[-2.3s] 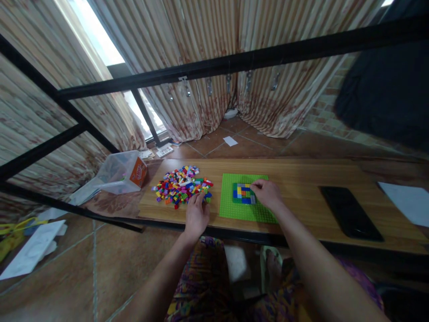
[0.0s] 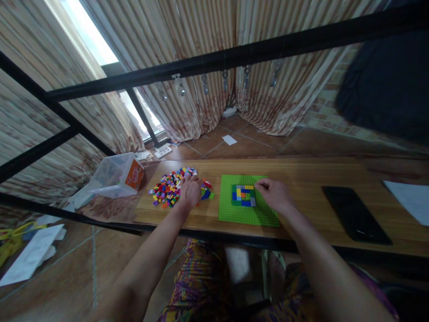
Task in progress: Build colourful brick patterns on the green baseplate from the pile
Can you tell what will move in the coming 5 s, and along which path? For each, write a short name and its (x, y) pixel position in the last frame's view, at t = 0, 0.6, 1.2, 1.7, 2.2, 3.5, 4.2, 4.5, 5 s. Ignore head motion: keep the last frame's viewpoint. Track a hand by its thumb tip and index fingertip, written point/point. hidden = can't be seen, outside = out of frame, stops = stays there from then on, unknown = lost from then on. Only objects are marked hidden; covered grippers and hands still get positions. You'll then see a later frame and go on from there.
left hand: (199, 188)/(204, 188) (201, 185)/(202, 185) (242, 198)/(244, 198) (241, 200)/(245, 197) (240, 199)/(244, 196) (234, 200)/(239, 194) (246, 210)/(246, 198) (245, 208)/(246, 198) (225, 214)/(226, 201)
right hand: (256, 185)/(254, 188) (256, 185)/(254, 188) (257, 186)/(254, 188) (254, 188)/(251, 191) (246, 198)/(242, 197) (249, 196)/(245, 196) (249, 195)/(244, 196) (248, 195)/(244, 197) (251, 196)/(248, 199)

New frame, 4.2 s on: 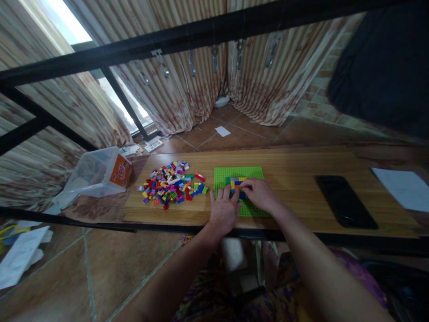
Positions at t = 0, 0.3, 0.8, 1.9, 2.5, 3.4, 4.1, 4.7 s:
left hand: (240, 203)/(240, 191) (239, 201)/(240, 191) (219, 208)/(219, 195) (195, 195)/(194, 193) (192, 205)/(194, 205) (190, 195)/(192, 192) (193, 195)/(193, 194) (192, 198)/(192, 195)
right hand: (243, 188)/(238, 189) (242, 188)/(238, 190) (245, 189)/(242, 191) (251, 184)/(247, 187) (249, 187)/(247, 190) stops

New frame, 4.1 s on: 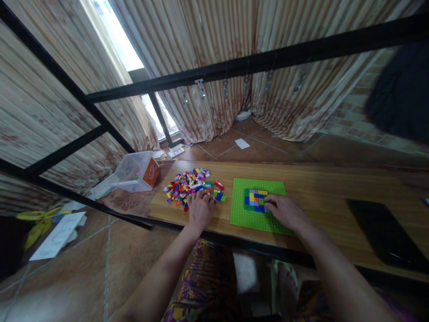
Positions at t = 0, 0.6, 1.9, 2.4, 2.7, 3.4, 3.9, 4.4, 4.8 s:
left hand: (213, 200)/(212, 200) (211, 203)/(212, 201) (258, 206)/(262, 203) (260, 206)/(264, 206) (235, 202)/(239, 201) (204, 205)/(205, 204) (187, 207)/(188, 203) (170, 202)/(169, 202) (190, 203)/(191, 203)

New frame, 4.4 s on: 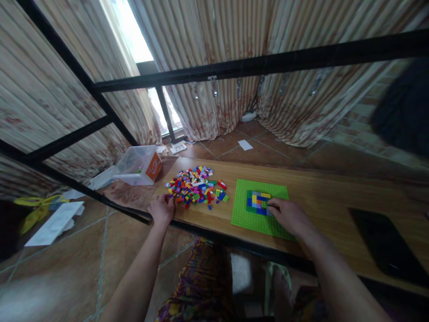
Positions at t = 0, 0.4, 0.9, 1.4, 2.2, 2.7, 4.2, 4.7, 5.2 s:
small dark purple brick: hidden hidden hidden hidden hidden (218, 201) (267, 211) (266, 206) (263, 206)
left hand: (172, 197)/(171, 197) (193, 200)/(193, 200) (178, 200)/(176, 198) (175, 201)/(175, 195) (185, 188)/(185, 190) (217, 208)/(218, 208) (236, 214)/(235, 217) (230, 210)/(230, 213) (230, 211)/(230, 212)
right hand: (270, 207)/(267, 207) (274, 204)/(270, 204) (274, 206)/(270, 208) (270, 206)/(267, 208) (270, 206)/(267, 208) (259, 203)/(254, 203) (269, 213)/(264, 210) (268, 206)/(266, 207) (265, 207)/(264, 206)

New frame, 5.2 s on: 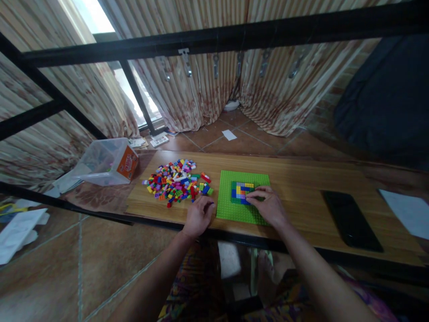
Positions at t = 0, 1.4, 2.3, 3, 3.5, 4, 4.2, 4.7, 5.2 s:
left hand: (213, 206)/(214, 207) (213, 206)/(214, 207) (213, 206)/(215, 207) (213, 206)/(215, 207) (234, 209)/(238, 199) (249, 207)/(253, 203) (249, 208)/(253, 203) (246, 212)/(252, 204) (245, 213)/(251, 201)

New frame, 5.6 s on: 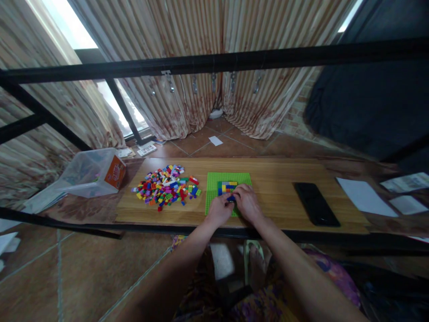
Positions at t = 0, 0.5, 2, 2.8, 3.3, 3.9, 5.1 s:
left hand: (232, 205)/(235, 196) (233, 206)/(237, 198) (232, 204)/(235, 197) (227, 192)/(226, 181) (232, 192)/(237, 178) (232, 193)/(237, 179) (220, 199)/(225, 190)
right hand: (235, 194)/(232, 198) (236, 195)/(233, 198) (235, 194)/(233, 198) (242, 186)/(240, 188) (242, 186)/(239, 187) (240, 188)/(237, 189) (233, 193)/(231, 196)

